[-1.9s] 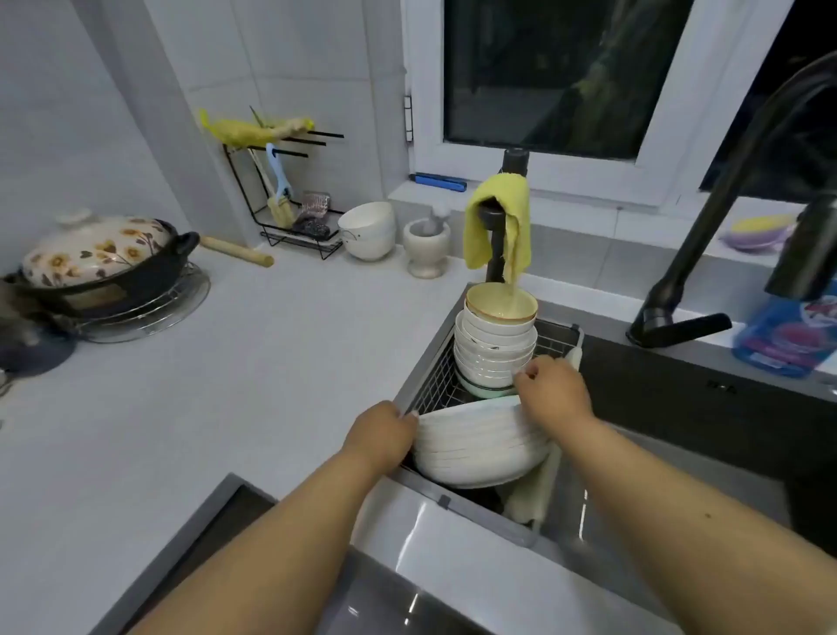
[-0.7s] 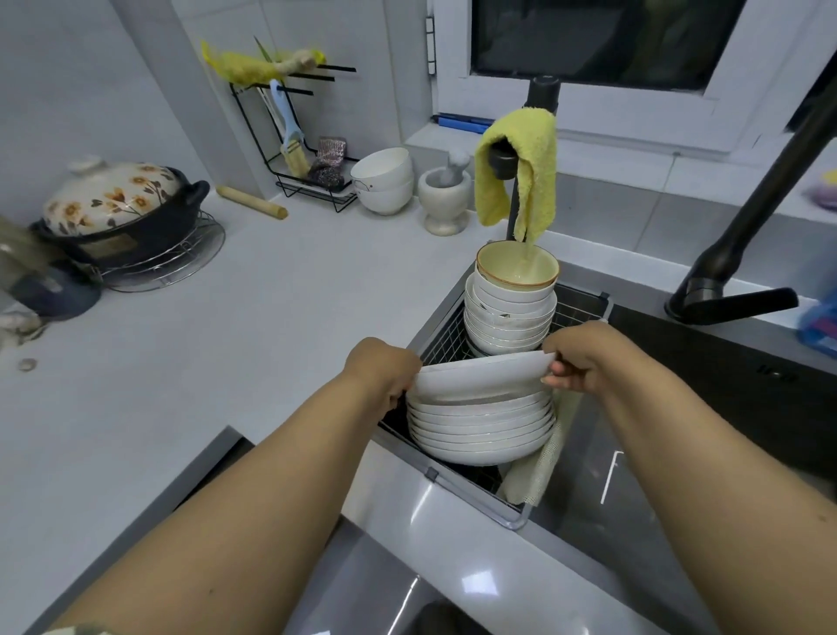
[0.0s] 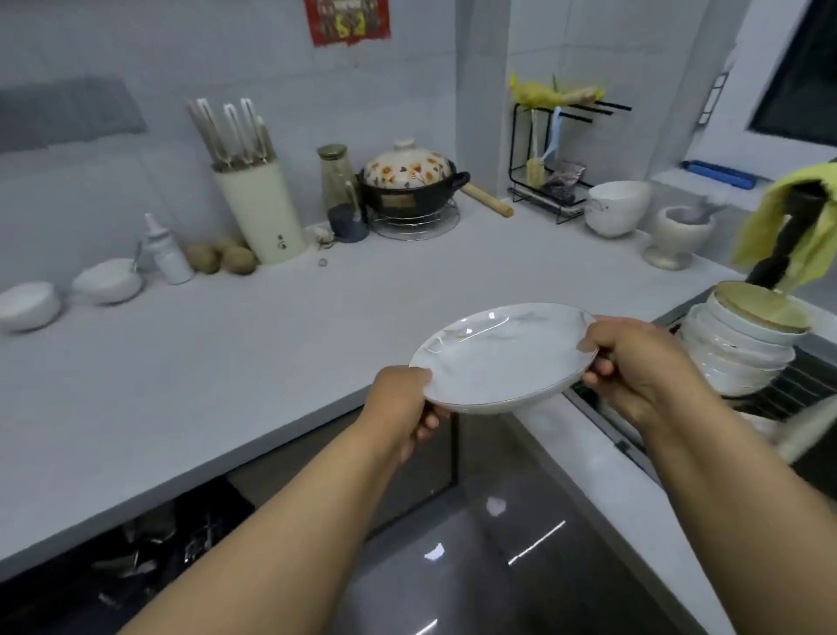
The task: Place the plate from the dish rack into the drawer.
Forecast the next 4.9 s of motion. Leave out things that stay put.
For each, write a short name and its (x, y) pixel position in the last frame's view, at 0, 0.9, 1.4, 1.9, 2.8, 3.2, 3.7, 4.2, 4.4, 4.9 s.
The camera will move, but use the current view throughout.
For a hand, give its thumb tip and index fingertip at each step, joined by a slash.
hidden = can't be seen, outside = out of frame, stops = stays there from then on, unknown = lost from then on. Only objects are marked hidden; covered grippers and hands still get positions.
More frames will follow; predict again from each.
white ceramic plate: (504, 356) outside outside outside outside outside outside outside outside outside
left hand: (424, 387)/(443, 394) outside outside outside outside outside outside outside outside outside
right hand: (582, 349)/(588, 340) outside outside outside outside outside outside outside outside outside

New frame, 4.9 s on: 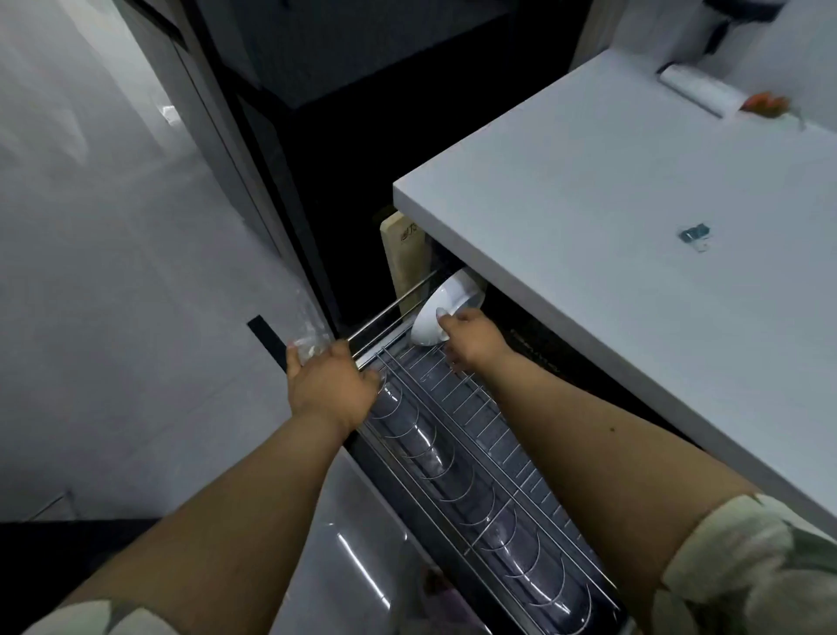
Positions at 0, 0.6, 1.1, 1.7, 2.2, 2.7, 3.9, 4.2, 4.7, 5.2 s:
left hand: (369, 361)/(345, 351) (562, 538)/(552, 505) outside unknown
right hand: (431, 305)/(443, 323) (682, 479)/(656, 506) outside unknown

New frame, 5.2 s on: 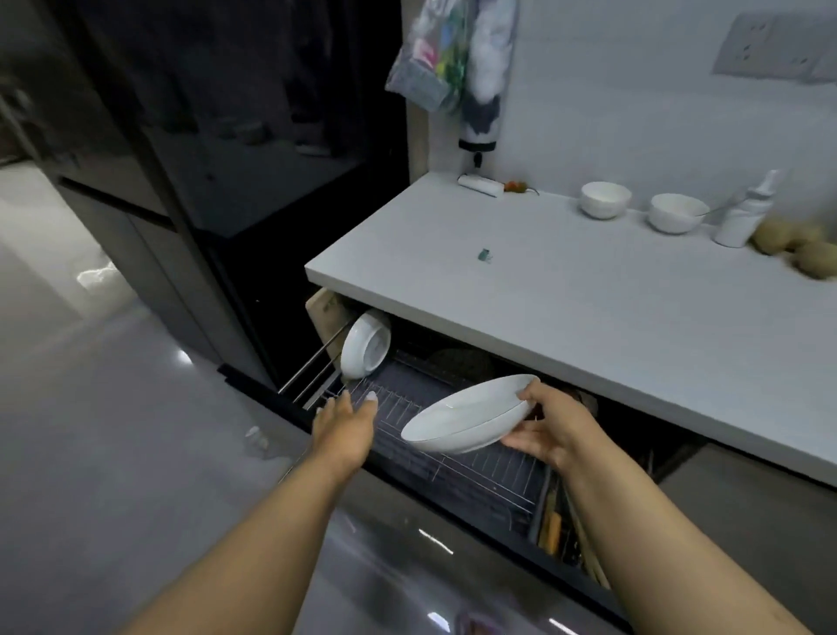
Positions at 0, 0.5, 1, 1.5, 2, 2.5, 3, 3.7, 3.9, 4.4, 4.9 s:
white ceramic plate: (471, 414) (409, 374) (389, 355) (378, 352) (370, 354) (371, 358) (369, 346) (375, 350) stops
left hand: (370, 390)/(348, 397) (331, 369)/(309, 355) (338, 368)/(317, 347) (338, 372)/(317, 351) (337, 376)/(318, 354) (333, 378)/(316, 355) (335, 377)/(324, 364) (389, 390)/(376, 374) (412, 400)/(401, 386) (569, 433)/(560, 428) outside
right hand: (515, 399)/(513, 395) (425, 363)/(435, 356) (397, 343)/(408, 336) (381, 335)/(386, 335) (367, 328)/(372, 334) (359, 324)/(374, 339) (368, 333)/(394, 341) (427, 365)/(434, 378) (455, 380)/(458, 394) (633, 408)/(630, 427) outside

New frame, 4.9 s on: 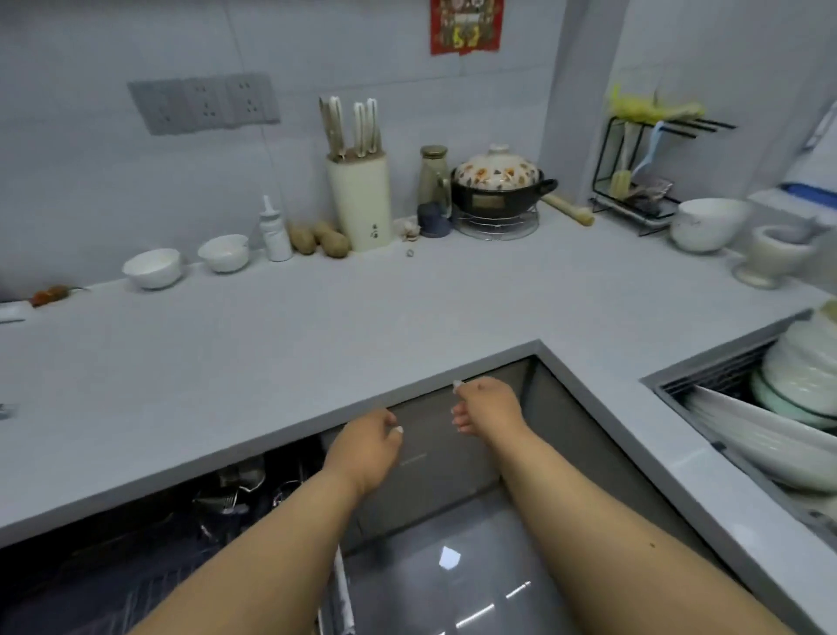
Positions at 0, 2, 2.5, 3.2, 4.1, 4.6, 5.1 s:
white ceramic plate: (769, 420) (815, 385) (669, 343) (336, 441) outside outside outside
left hand: (399, 424)/(396, 422) (681, 360)/(683, 380) (584, 370)/(590, 366) (269, 472)/(285, 482) outside outside outside
right hand: (457, 383)/(459, 399) outside (739, 340)/(751, 334) (395, 382)/(383, 384) outside/(5, 620) outside outside

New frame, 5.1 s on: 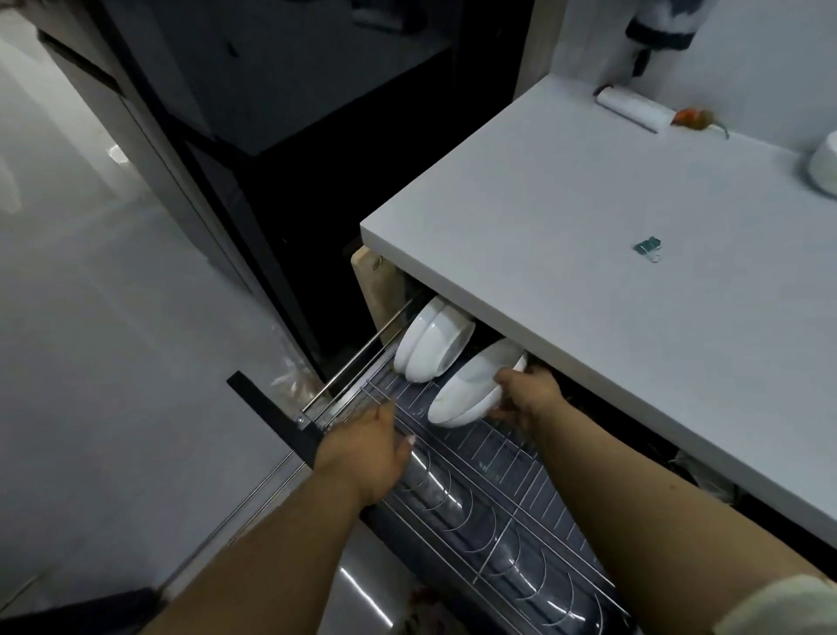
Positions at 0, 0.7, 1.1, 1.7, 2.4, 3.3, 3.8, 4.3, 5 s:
white ceramic plate: (476, 384) (455, 371) (448, 367) (451, 355) stops
left hand: (412, 430)/(392, 394) (415, 435)/(397, 413) (415, 442)/(399, 419) (412, 429)/(393, 409) (506, 549)/(495, 498) outside outside unknown
right hand: (493, 377)/(505, 369) (455, 337)/(461, 336) (439, 331)/(448, 332) (445, 359)/(457, 373) (549, 519)/(565, 544) outside unknown

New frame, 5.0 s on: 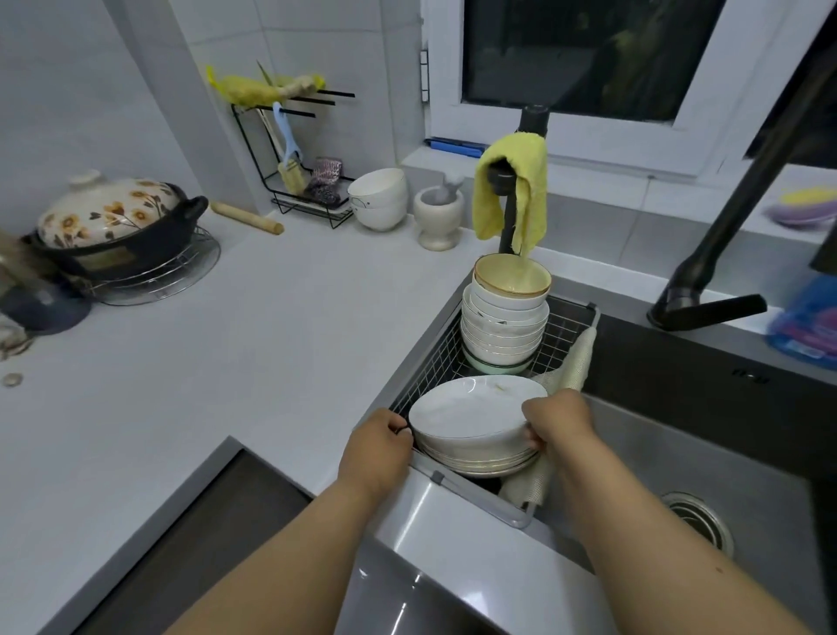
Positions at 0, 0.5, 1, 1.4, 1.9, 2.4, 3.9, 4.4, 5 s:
white ceramic plate: (477, 410) (471, 417) (320, 444) outside hidden hidden hidden hidden hidden
left hand: (405, 434)/(410, 433) (373, 417)/(385, 431) (270, 468)/(292, 472) outside unknown
right hand: (536, 415)/(531, 415) (539, 413)/(539, 408) (401, 394)/(401, 391) (59, 598)/(37, 627) unknown

